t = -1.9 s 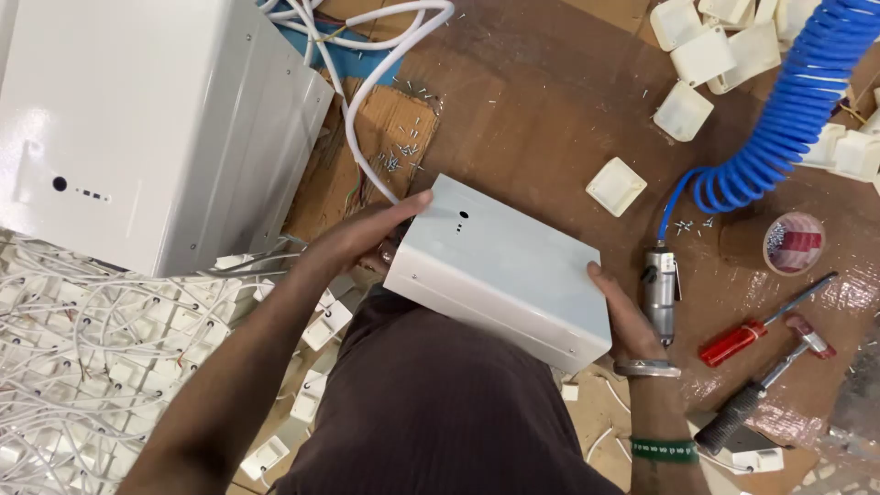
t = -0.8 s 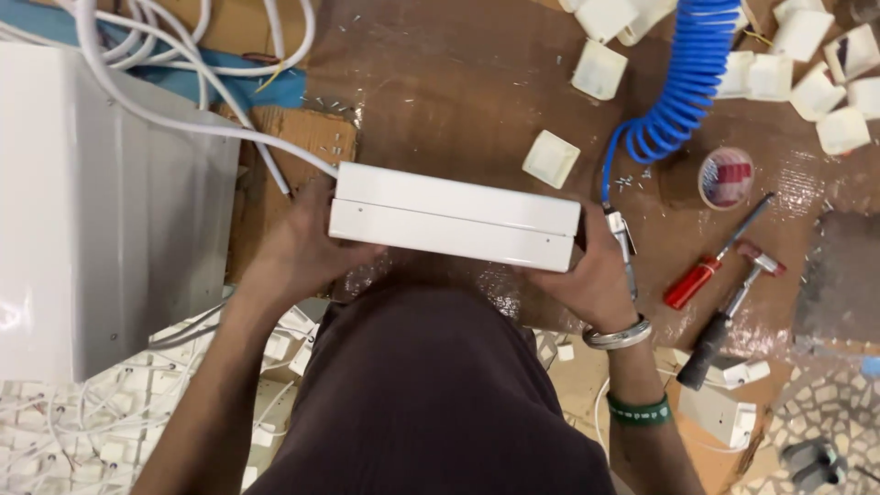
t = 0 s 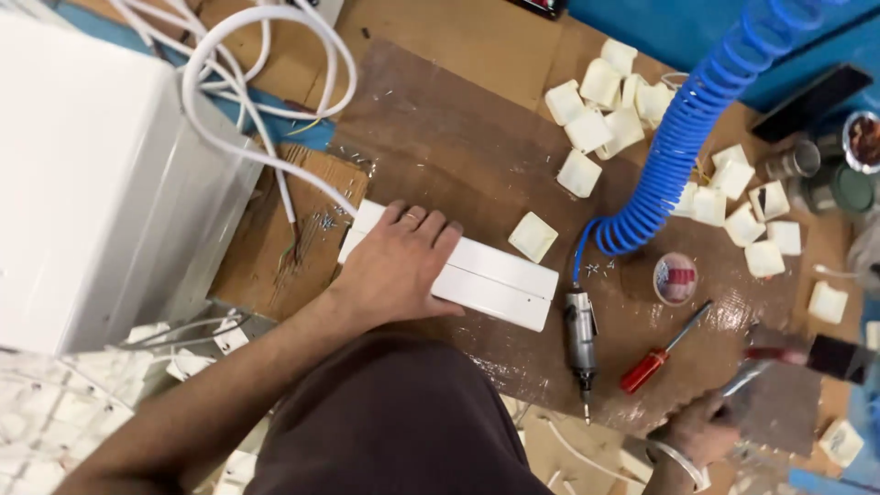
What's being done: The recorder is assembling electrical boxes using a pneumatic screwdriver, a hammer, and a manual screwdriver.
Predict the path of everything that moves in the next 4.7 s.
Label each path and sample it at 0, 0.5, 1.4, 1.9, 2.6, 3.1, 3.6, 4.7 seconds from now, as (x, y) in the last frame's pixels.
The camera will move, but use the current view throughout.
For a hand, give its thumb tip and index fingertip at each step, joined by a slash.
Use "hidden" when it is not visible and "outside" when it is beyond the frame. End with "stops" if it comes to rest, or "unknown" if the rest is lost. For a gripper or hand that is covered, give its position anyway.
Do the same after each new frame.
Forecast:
white metal electrical box with cable: (450, 267) (452, 262) (441, 261) (438, 259) (458, 260) (459, 254) stops
red-tipped hammer with black grip: (736, 385) (470, 185) (345, 172) (401, 97) (481, 114) stops
left hand: (454, 311)/(449, 226) (462, 303)/(456, 227) (458, 306)/(448, 227) (454, 302)/(443, 226) (464, 302)/(455, 218) (457, 277)/(459, 216) (467, 294)/(460, 216) (413, 76)/(399, 64)
right hand: (710, 388)/(695, 404) (524, 205)/(514, 150) (393, 169)/(365, 135) (442, 125)/(427, 86) outside outside (581, 31)/(611, 3) (558, 176)/(585, 154)

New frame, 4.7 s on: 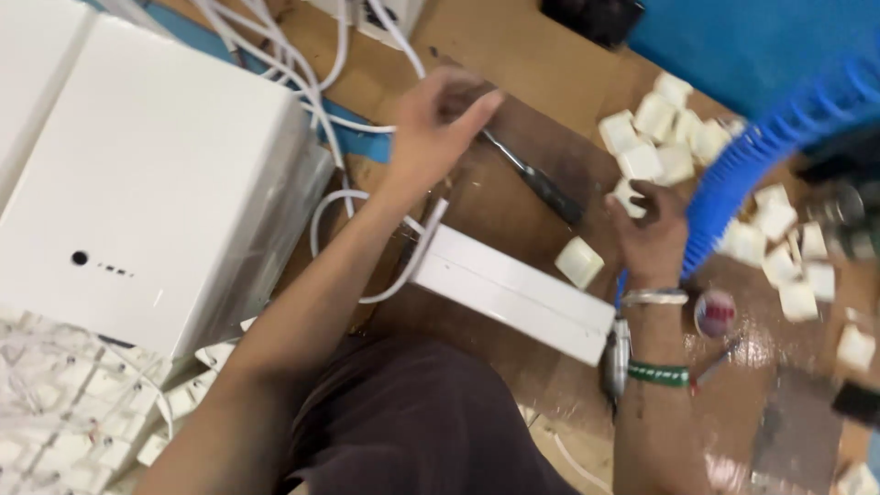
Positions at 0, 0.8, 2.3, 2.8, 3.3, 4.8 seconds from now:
black smartphone: (591, 16) (610, 27) outside outside outside (626, 1)
left hand: (497, 102)/(481, 89) (586, 20)/outside unknown
right hand: (610, 205)/(640, 186) (625, 55)/(647, 58) (575, 226)/(592, 200) (575, 216)/(591, 191) (636, 50)/(652, 65) (643, 32)/(680, 32)

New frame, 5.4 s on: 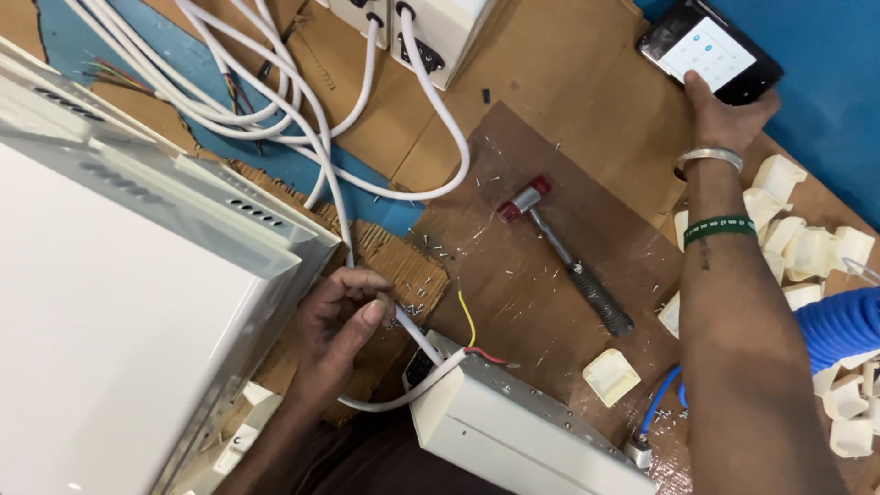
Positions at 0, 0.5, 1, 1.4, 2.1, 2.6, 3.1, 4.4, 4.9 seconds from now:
silver pneumatic screwdriver with blue coiled hose: (639, 456) (639, 456) (639, 456) (639, 456) (639, 456) (639, 456) (639, 456) (620, 465) outside
left hand: (376, 307)/(383, 291) (378, 303)/(383, 286) (377, 302)/(383, 285) (378, 301)/(384, 285) (376, 299)/(379, 279) (362, 303)/(370, 292) (313, 368)/(312, 347) (347, 325)/(352, 311) (347, 289)/(346, 285)
right hand: (688, 75)/(764, 76) (709, 62)/(770, 86) (737, 64)/(744, 81) (706, 78)/(756, 82) (781, 77)/(747, 86) (774, 226)/(784, 202) (648, 441)/(679, 439) (616, 454)/(627, 442) (654, 479)/(645, 461)

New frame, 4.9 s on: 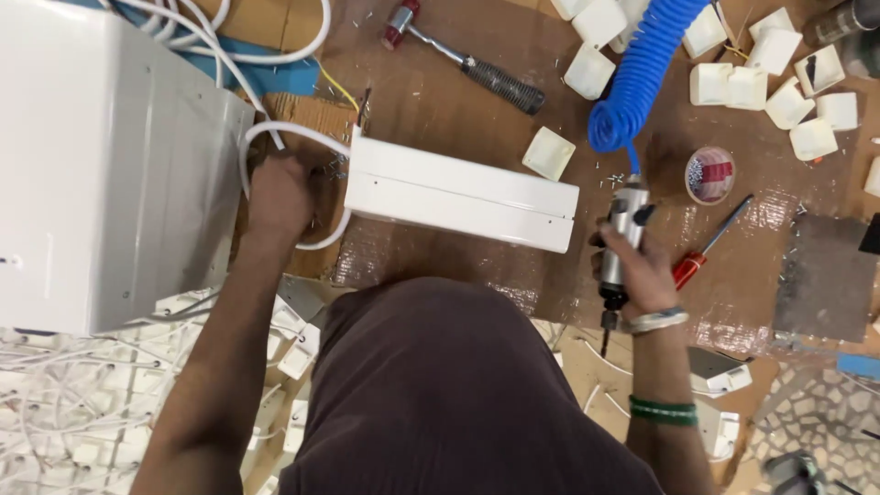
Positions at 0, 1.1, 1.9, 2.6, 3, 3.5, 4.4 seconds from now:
white metal electrical box with cable: (462, 195) (471, 210) (473, 211) (468, 205) (467, 208) (452, 208) (439, 215)
red-tipped hammer with black grip: (465, 62) (465, 62) (465, 62) (465, 62) (471, 76) outside (369, 82)
silver pneumatic screwdriver with blue coiled hose: (620, 256) (600, 269) stops
left hand: (303, 174)/(304, 175) (480, 256)/(462, 161) (487, 252)/(468, 169) (482, 250)/(462, 163) (477, 250)/(457, 169) (472, 252)/(448, 177) (471, 264)/(441, 175)
right hand: (613, 230)/(608, 227) (604, 227)/(583, 190) (606, 219)/(585, 206) (609, 240)/(630, 230) (528, 115)/(546, 88) (502, 35)/(510, 2) (383, 36)/(372, 31)

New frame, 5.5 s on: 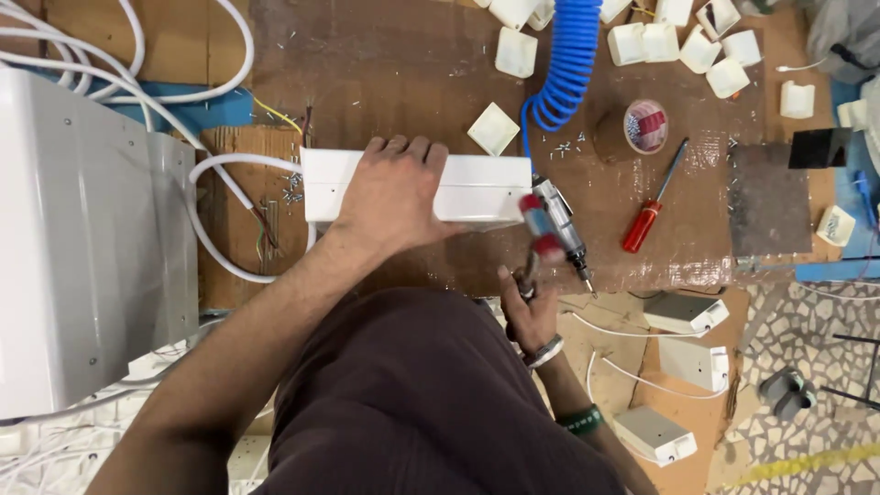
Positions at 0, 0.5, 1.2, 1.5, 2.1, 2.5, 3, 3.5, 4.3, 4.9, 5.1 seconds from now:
white metal electrical box with cable: (417, 190) (410, 190) (368, 206) (361, 203) (357, 216) (352, 213) (356, 210) (343, 209) (364, 206) stops
red-tipped hammer with black grip: (532, 261) (526, 275) (414, 287) (385, 278) (283, 183) (72, 180) (81, 181) (174, 105) (638, 262) stops
left hand: (457, 229)/(431, 164) (459, 229)/(430, 161) (226, 177)/(273, 163) (203, 172)/(279, 165) (364, 211)/(317, 175) (383, 191)/(343, 172) (382, 187)/(348, 175) (366, 184)/(340, 172) (240, 190)/(246, 175) (230, 184)/(237, 174) (235, 175)/(239, 171)
right hand: (504, 278)/(510, 299) (500, 277)/(508, 292) (443, 292)/(450, 278) (420, 286)/(436, 274) (376, 180)/(388, 159) (242, 123)/(244, 87) (224, 129)/(230, 91) (323, 79)/(322, 49) unknown

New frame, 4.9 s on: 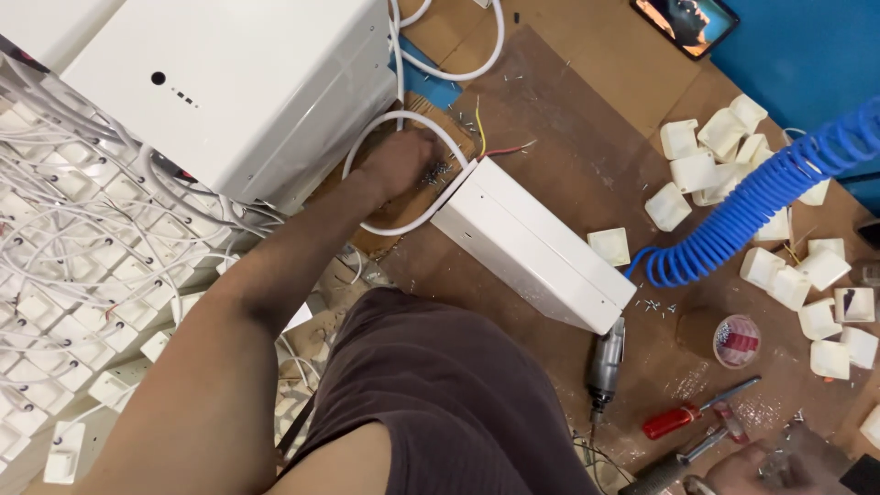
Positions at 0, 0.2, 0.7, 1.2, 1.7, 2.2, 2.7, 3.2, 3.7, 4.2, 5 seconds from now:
silver pneumatic screwdriver with blue coiled hose: (605, 360) (605, 360) (605, 360) (603, 363) (761, 411) (862, 415) outside outside (879, 415) (872, 429) (824, 373)
small metal screw: hidden hidden hidden hidden hidden hidden (579, 339) (579, 334) (567, 341) (580, 356) (607, 322)
left hand: (420, 157)/(428, 155) (424, 153)/(427, 153) (419, 158)/(417, 152) (376, 213)/(375, 209) (492, 290)/(505, 285) (555, 331)/(567, 328) (563, 338)/(571, 334) (562, 333)/(570, 328) (556, 330)/(562, 337) (572, 360)/(569, 357) (597, 332)/(602, 320)

